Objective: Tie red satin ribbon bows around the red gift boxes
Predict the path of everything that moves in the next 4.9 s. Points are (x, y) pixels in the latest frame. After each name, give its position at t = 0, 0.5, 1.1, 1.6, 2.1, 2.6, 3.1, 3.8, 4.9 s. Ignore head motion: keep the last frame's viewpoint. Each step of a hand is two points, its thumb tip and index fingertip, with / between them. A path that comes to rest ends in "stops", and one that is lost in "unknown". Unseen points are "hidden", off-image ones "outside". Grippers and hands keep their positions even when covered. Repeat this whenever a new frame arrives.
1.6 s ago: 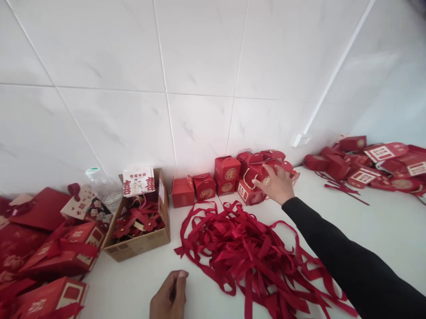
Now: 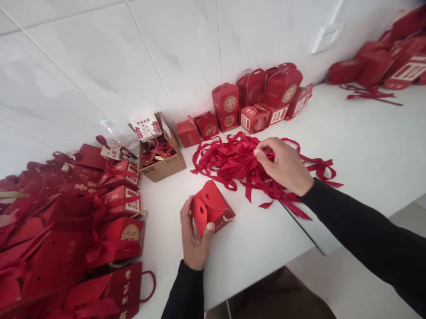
small red gift box with rope handles: (211, 209) (202, 225) (202, 225) (202, 225) (202, 225) (206, 225) (205, 225) (205, 224) (203, 237)
red satin ribbon: (256, 155) (252, 154) (235, 252) (243, 250) (250, 243) (244, 244) (244, 245) (244, 245) (225, 249)
left hand: (209, 220)/(190, 198) (200, 241)/(174, 216) (216, 258)/(243, 252) (232, 250)/(239, 265) (221, 249)/(225, 243) (194, 235)/(198, 216) (191, 231)/(197, 221) (201, 228)/(206, 215) (188, 238)/(177, 222)
right hand: (255, 151)/(256, 154) (268, 133)/(265, 138) (254, 281)/(255, 292) (265, 236)/(259, 228) (231, 200)/(249, 217) (213, 209)/(229, 218) (211, 216)/(226, 224) (210, 211)/(222, 223) (191, 224)/(197, 228)

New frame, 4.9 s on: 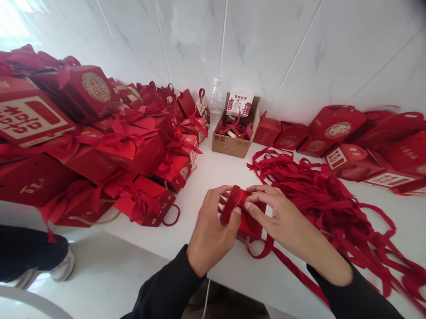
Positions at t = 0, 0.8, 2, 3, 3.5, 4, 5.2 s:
small red gift box with rope handles: (244, 219) (245, 223) (249, 219) (253, 219) (265, 251) (270, 255) (256, 246)
red satin ribbon: (268, 246) (240, 203) (267, 221) (288, 222) (308, 248) (306, 203) (261, 236)
left hand: (234, 209)/(233, 190) (216, 184)/(215, 193) (228, 191)/(227, 198) (246, 184)/(240, 191) (263, 207)/(262, 215) (291, 182)/(302, 174) (229, 217)/(228, 237)
right hand: (246, 201)/(242, 208) (252, 204)/(240, 192) (290, 232)/(289, 243) unknown

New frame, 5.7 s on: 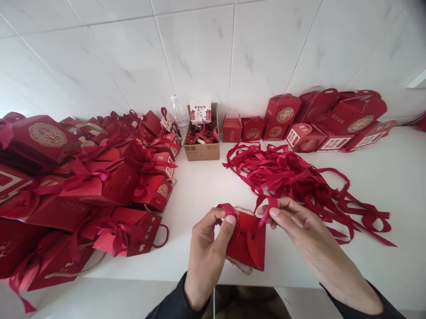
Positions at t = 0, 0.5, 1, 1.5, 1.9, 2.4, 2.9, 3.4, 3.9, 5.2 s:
small red gift box with rope handles: (246, 239) (249, 239) (249, 238) (250, 239) (256, 247) (257, 245) (256, 244) (249, 240) (248, 238) (252, 243)
red satin ribbon: (256, 220) (262, 225) (262, 230) (265, 229) (240, 204) (241, 214) (247, 221) (249, 233) (247, 232) (249, 176)
left hand: (234, 214)/(238, 221) (225, 214)/(221, 223) (217, 213)/(215, 222) (216, 212)/(226, 219) (251, 210)/(249, 241) (243, 220)/(263, 217) (238, 226)/(244, 231) (221, 234)/(218, 249) (196, 221)/(204, 227) (252, 168)/(256, 185)
right hand: (268, 205)/(268, 213) (277, 212)/(278, 202) (281, 218)/(287, 207) (279, 216)/(280, 211) (251, 215)/(243, 204) (258, 210)/(246, 212) (263, 210)/(267, 219) (282, 226)/(290, 237) unknown

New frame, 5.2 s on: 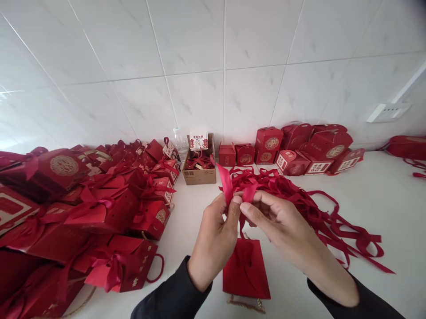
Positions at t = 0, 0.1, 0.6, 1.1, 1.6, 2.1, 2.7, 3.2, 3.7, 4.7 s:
small red gift box with rope handles: (245, 269) (245, 268) (247, 261) (250, 259) (248, 257) stops
red satin ribbon: (240, 202) (243, 200) (249, 241) (247, 254) (248, 257) (245, 261) (245, 256) (244, 255) (244, 246) (246, 242)
left hand: (241, 195)/(246, 211) (241, 194)/(246, 210) (220, 202)/(223, 203) (254, 275)/(252, 247) (236, 264)/(240, 262) (213, 265)/(216, 258) (218, 241)/(226, 241) (224, 241)/(231, 238) (242, 244)/(243, 235) (238, 235)/(245, 246)
right hand: (239, 203)/(243, 213) (243, 196)/(250, 209) (270, 195)/(272, 204) (262, 248)/(256, 251) (266, 250)/(266, 256) (271, 253)/(267, 250) (268, 244)/(259, 238) (260, 246)/(250, 242) (251, 241)/(248, 244) (264, 235)/(261, 236)

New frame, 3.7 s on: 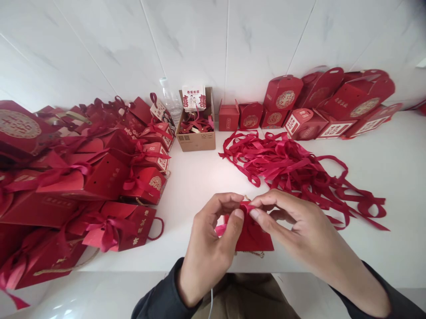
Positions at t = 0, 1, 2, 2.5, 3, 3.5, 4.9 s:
red satin ribbon: (245, 213) (247, 208) (254, 211) (249, 211) (250, 218) (250, 216) (244, 215)
left hand: (243, 211)/(244, 202) (238, 202)/(245, 212) (257, 211)/(254, 234) (246, 200)/(254, 225) (249, 201)/(257, 215) (248, 200)/(253, 216) (250, 215)/(249, 208)
right hand: (253, 208)/(249, 210) (268, 201)/(263, 202) (261, 205)/(248, 200) (261, 209)/(256, 211) (263, 217)/(261, 215) (255, 215)/(256, 200) (259, 217)/(252, 210)

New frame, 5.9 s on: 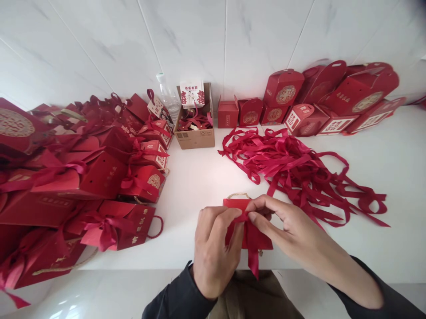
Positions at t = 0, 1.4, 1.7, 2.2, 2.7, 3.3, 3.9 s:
left hand: (236, 221)/(241, 214) (223, 228)/(231, 237) (227, 230)/(232, 227) (225, 218)/(228, 239) (229, 223)/(229, 229) (227, 221)/(229, 232) (223, 226)/(224, 230)
right hand: (246, 211)/(247, 220) (259, 205)/(258, 210) (260, 205)/(257, 204) (258, 204)/(258, 210) (260, 224)/(249, 214) (259, 203)/(255, 208) (265, 216)/(257, 202)

